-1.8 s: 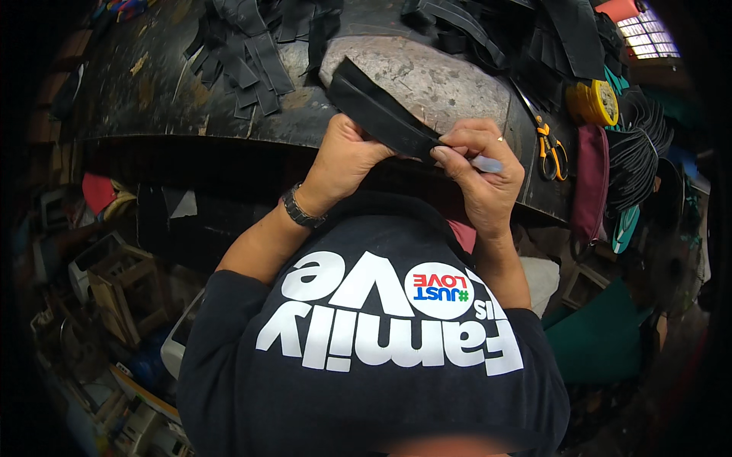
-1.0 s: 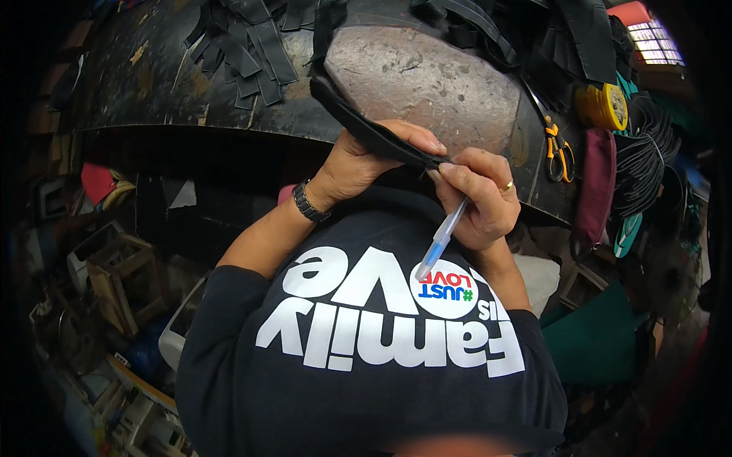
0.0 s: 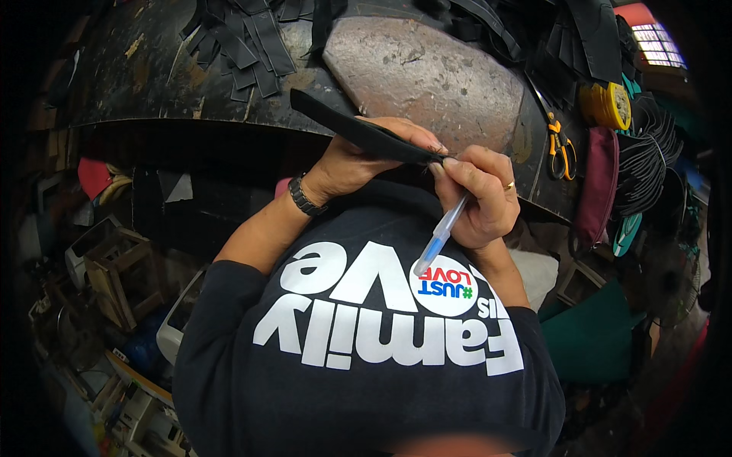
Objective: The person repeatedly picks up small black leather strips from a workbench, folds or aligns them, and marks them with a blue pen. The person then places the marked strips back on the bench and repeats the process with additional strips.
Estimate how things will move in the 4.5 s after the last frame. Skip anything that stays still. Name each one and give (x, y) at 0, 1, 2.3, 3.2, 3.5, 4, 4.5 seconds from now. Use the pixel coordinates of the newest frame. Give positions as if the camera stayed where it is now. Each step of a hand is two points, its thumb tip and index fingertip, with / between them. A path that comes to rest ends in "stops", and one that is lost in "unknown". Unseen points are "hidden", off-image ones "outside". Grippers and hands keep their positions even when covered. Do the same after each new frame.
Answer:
blue ballpoint pen: (447, 224) (432, 159) (532, 129) (440, 53) (476, 59) (505, 102) (451, 158)
black leather strip: (368, 136) (378, 70) (447, 33) hidden hidden hidden hidden
black leather strip: hidden hidden hidden outside (411, 50) (425, 98) (400, 130)
left hand: (414, 163)/(429, 148) (403, 111)/(410, 91) (460, 58)/(457, 54) outside (404, 71)/(397, 62) (409, 106)/(429, 112) (427, 132)/(430, 120)
right hand: (432, 169)/(450, 163) (426, 140)/(429, 139) (551, 102)/(523, 135) (408, 65)/(391, 69) (433, 60)/(428, 56) (453, 106)/(447, 96) (443, 157)/(448, 140)

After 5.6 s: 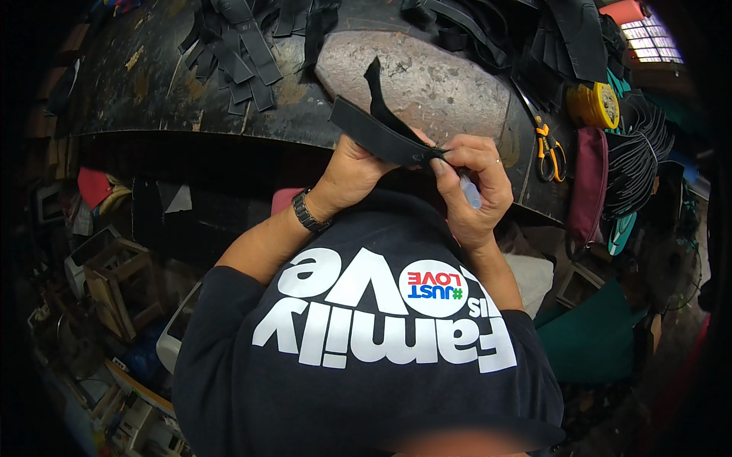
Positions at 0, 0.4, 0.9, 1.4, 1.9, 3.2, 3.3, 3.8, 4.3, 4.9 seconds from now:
blue ballpoint pen: (469, 190) (471, 194) (427, 156) (499, 131) (472, 123) (461, 98) (467, 90) (491, 109) (450, 177) (472, 189)
black leather strip: (389, 137) (393, 138) (388, 107) (370, 75) (394, 98) hidden hidden hidden hidden hidden
black leather strip: hidden hidden hidden hidden hidden (326, 5) (348, 19) (435, 116) (401, 144) (405, 142)
left hand: (411, 158)/(421, 144) (415, 177)/(423, 150) (405, 150)/(410, 134) (392, 106)/(396, 89) (406, 127)/(414, 105) (332, 7)/(320, 1) (356, 24)/(354, 15) (408, 143)/(425, 167) (417, 149)/(428, 151) (423, 157)/(433, 146)
right hand: (432, 165)/(447, 158) (430, 166)/(445, 159) (419, 163)/(425, 153) (500, 118)/(459, 123) (469, 109)/(447, 119) (441, 107)/(421, 107) (440, 94)/(419, 93) (449, 110)/(442, 99) (432, 178)/(432, 159) (444, 178)/(455, 166)

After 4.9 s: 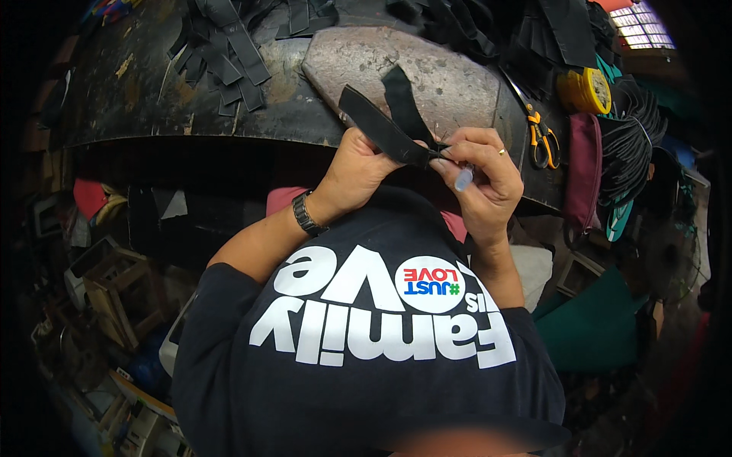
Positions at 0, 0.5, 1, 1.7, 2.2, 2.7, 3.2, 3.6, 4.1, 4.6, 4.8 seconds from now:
blue ballpoint pen: (464, 178) (452, 193) (447, 206) (435, 205) (418, 185) (498, 136) (464, 127) (486, 147) (509, 131) (442, 95) (447, 95)
black leather strip: (395, 134) (404, 126) (403, 130) (397, 115) (397, 115) (387, 100) (400, 118) (406, 92) hidden hidden hidden
left hand: (413, 149)/(424, 137) (406, 154)/(420, 142) (414, 176)/(423, 156) (405, 162)/(412, 149) (401, 152)/(414, 134) (399, 130)/(409, 99) (403, 139)/(416, 116) (416, 106)/(425, 91) (350, 6)/outside (227, 11)/(216, 17) (227, 10)/(219, 12)
right hand: (436, 168)/(446, 155) (437, 167)/(451, 160) (431, 167)/(449, 164) (416, 174)/(436, 162) (407, 177)/(420, 176) (518, 124)/(478, 131) (469, 111)/(444, 127) (500, 111)/(482, 142) (502, 128)/(481, 142) (423, 109)/(404, 122) (429, 104)/(406, 113)

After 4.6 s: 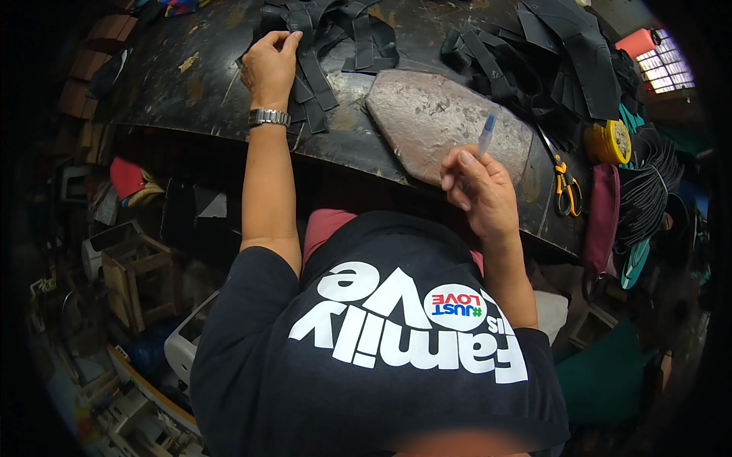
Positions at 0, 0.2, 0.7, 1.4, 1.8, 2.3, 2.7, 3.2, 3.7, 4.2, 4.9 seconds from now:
blue ballpoint pen: (484, 143) (488, 143) (506, 156) (501, 197) (495, 217) (483, 237) (471, 247) (457, 261) (445, 268) (446, 260) (462, 245)
black leather strip: (292, 25) (293, 24) (469, 155) (450, 164) (447, 174) (445, 178) (441, 179) (437, 172) stops
left hand: (299, 34)/(287, 38) (302, 34)/(293, 34) (446, 169)/(445, 172) (450, 187)/(458, 177) (449, 190)/(462, 180) (447, 199)/(459, 190) (445, 200)/(458, 189) (440, 210)/(447, 196) (434, 213)/(441, 197) (435, 204)/(444, 194) (436, 202)/(443, 191)
right hand: (467, 153)/(450, 163) (472, 150)/(452, 155) (485, 149)/(482, 142) (469, 199)/(482, 188) (463, 208)/(480, 200) (460, 210)/(480, 205) (458, 212)/(478, 209) (450, 219)/(465, 216) (440, 226)/(454, 222) (438, 221)/(457, 219) (440, 216)/(457, 212)

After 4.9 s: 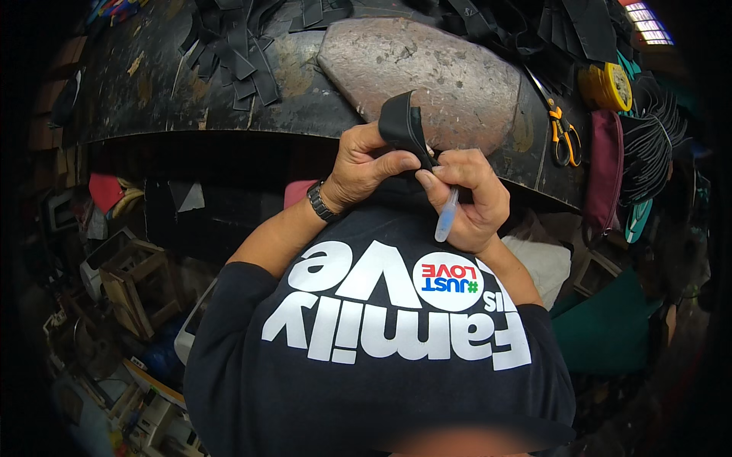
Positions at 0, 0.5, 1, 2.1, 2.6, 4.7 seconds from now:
blue ballpoint pen: (447, 211) (434, 202) (504, 156) (510, 139) (495, 135) (443, 90)
black leather strip: (404, 128) (398, 122) (404, 100) outside hidden hidden
left hand: (412, 163)/(420, 149) (407, 147)/(417, 133) (416, 114)/(423, 102) (491, 19)/(488, 15) outside (361, 84)/(368, 69)
right hand: (418, 180)/(437, 173) (415, 174)/(435, 153) (464, 146)/(442, 149) (529, 109)/(501, 144) (499, 114)/(473, 137) (438, 125)/(437, 118)

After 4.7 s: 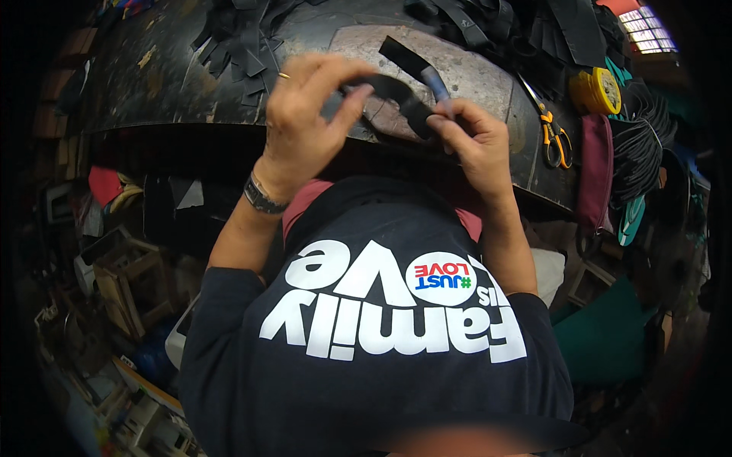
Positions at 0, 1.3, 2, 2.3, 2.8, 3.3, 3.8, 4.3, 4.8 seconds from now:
blue ballpoint pen: (439, 91) (486, 139) (483, 153) (463, 169) (459, 182) (433, 175) (415, 171) (498, 125) (476, 120)
black leather strip: (412, 105) (407, 123) (401, 124) (399, 110) (397, 113) (398, 109) (402, 104) (402, 102) (419, 108)
left hand: (365, 81)/(372, 68) (418, 143)/(424, 134) (420, 159)/(428, 138) (423, 154)/(423, 133) (417, 154)/(419, 137) (412, 144)/(420, 127) (414, 131)/(420, 114) (416, 119)/(420, 97) (425, 134)/(432, 114)
right hand: (434, 124)/(433, 117) (442, 153)/(454, 141) (439, 150)/(452, 146) (434, 154)/(444, 146) (428, 155)/(440, 145) (415, 164)/(426, 143) (410, 159)/(422, 151) (512, 109)/(482, 119) (474, 103)/(453, 124)

